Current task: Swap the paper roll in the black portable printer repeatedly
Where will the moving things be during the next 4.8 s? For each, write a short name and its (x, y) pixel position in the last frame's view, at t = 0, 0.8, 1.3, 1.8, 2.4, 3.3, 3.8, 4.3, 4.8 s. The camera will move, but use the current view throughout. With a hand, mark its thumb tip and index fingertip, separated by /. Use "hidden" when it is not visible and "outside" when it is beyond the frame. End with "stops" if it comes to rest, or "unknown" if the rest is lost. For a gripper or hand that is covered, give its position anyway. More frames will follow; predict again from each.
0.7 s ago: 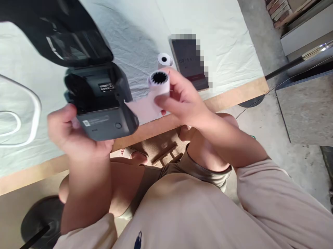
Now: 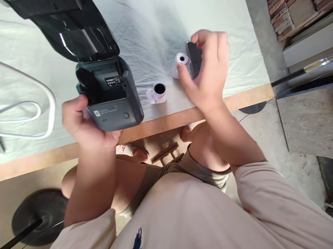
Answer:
black portable printer: (109, 93) (114, 90) (117, 93) (120, 96) (124, 96) (125, 98) (131, 99) (126, 98) (127, 100)
white paper roll with narrow core: (181, 64) (160, 90) (167, 77) (121, 89) (127, 98) hidden hidden (126, 94) (133, 86)
left hand: (87, 93)/(87, 89) (93, 90)/(95, 86) (100, 93)/(102, 97) (106, 95)/(111, 92) (127, 108)/(119, 92) (94, 85)/(117, 93) (104, 83)/(115, 93) (110, 89)/(119, 93) (116, 92)/(120, 91)
right hand: (177, 69)/(181, 47) (171, 99)/(146, 80) (167, 92)/(166, 74) (129, 88)/(126, 94) (143, 34)/(126, 1) (135, 98)/(115, 71) (144, 101)/(122, 74) (137, 85)/(134, 87) (151, 92)/(128, 73)

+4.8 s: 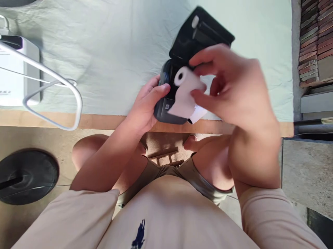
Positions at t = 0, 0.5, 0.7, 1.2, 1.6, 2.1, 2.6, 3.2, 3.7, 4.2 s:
black portable printer: (174, 91) (163, 79) (162, 79) (166, 81) (166, 81) (171, 84) (175, 86) (178, 92) (174, 89) (178, 86)
thin paper roll with wide black core: (198, 115) (198, 115) (198, 115) (191, 114) (223, 98) (231, 61) (200, 66) (187, 86) (177, 87) (179, 92)
white paper roll with narrow core: (187, 82) (209, 78) (215, 77) stops
left hand: (169, 82)/(172, 82) (147, 65)/(161, 68) (147, 64)/(160, 67) (147, 69)/(164, 72) (149, 71)/(164, 72) (158, 77)/(166, 77) (165, 81)/(170, 77) (171, 86)/(175, 81) (164, 75)/(169, 81) (176, 105)/(173, 75)

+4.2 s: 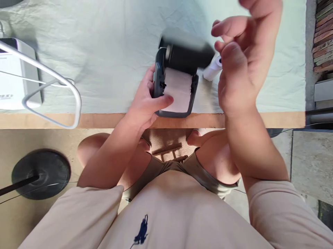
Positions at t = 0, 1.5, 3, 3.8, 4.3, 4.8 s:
black portable printer: (177, 80) (181, 88) (171, 81) (176, 83) (175, 84) (176, 85)
thin paper roll with wide black core: (177, 86) (182, 88) (199, 82) (203, 81) stops
white paper roll with narrow core: (213, 66) (213, 66) (213, 66) (223, 44) (177, 83) (177, 89)
left hand: (176, 100)/(170, 68) (167, 70)/(178, 75) (155, 62)/(172, 66) (165, 66)/(180, 67) (166, 70)/(170, 73) (177, 97)/(170, 73)

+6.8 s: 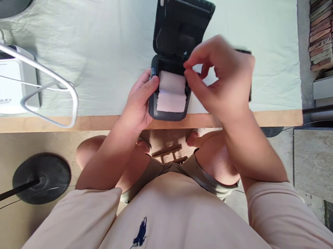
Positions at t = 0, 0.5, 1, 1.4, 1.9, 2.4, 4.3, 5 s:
thin paper roll with wide black core: (196, 80) (196, 80) (196, 80) (196, 80) (202, 71) (215, 66) hidden hidden
white paper roll with narrow core: (172, 86) (179, 79) (204, 68) (219, 61) stops
left hand: (157, 74)/(165, 72) (158, 77)/(161, 72) (156, 67)/(163, 71) (152, 66)/(163, 71) (153, 65)/(162, 69) (153, 65)/(162, 71) (170, 95)/(161, 63) (148, 63)/(167, 74)
right hand: (191, 74)/(191, 75) (184, 92)/(174, 72) unknown

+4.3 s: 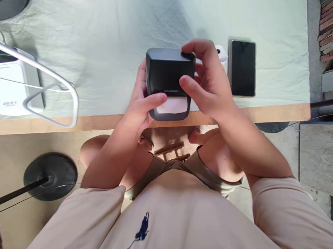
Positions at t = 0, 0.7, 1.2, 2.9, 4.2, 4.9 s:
thin paper roll with wide black core: hidden hidden (172, 95) (192, 79) hidden hidden
white paper roll with narrow core: (222, 55) (222, 55) (222, 55) (222, 55) (176, 68) (175, 85)
left hand: (170, 92)/(160, 59) (147, 59)/(167, 71) (144, 65)/(161, 71) unknown
right hand: (179, 80)/(180, 55) (189, 72)/(182, 55) (187, 82)/(194, 50) (197, 89)/(188, 64) (186, 81)/(168, 54) (201, 69)/(194, 52)

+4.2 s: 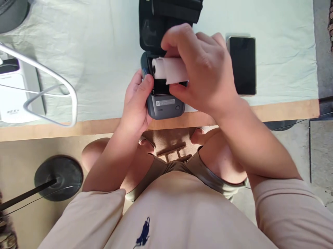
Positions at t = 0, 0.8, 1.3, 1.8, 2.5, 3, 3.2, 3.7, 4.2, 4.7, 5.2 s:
thin paper roll with wide black core: hidden hidden (193, 77) (193, 77) (193, 77) (193, 77) (193, 77) (193, 77) (193, 77) (193, 77) (200, 100)
white paper roll with narrow core: (169, 70) (170, 88) (168, 86) hidden hidden hidden hidden (168, 86) (213, 25) (215, 59) (216, 57)
left hand: (151, 69)/(160, 71) (171, 97)/(161, 75) (167, 98)/(159, 72) (168, 83)/(149, 57) (140, 67)/(158, 67) (147, 75)/(151, 65) (142, 67)/(151, 66) (153, 74)/(153, 63) (145, 66)/(155, 72) (143, 65)/(158, 70) (143, 65)/(158, 67)
right hand: (181, 83)/(160, 56) (193, 70)/(185, 53) (202, 49)/outside (177, 89)/(178, 66) (177, 90)/(182, 74) (179, 96)/(177, 74) (176, 92)/(182, 74) (177, 83)/(172, 77) (219, 41)/(209, 8) (211, 71)/(212, 46) (196, 98)/(196, 89)

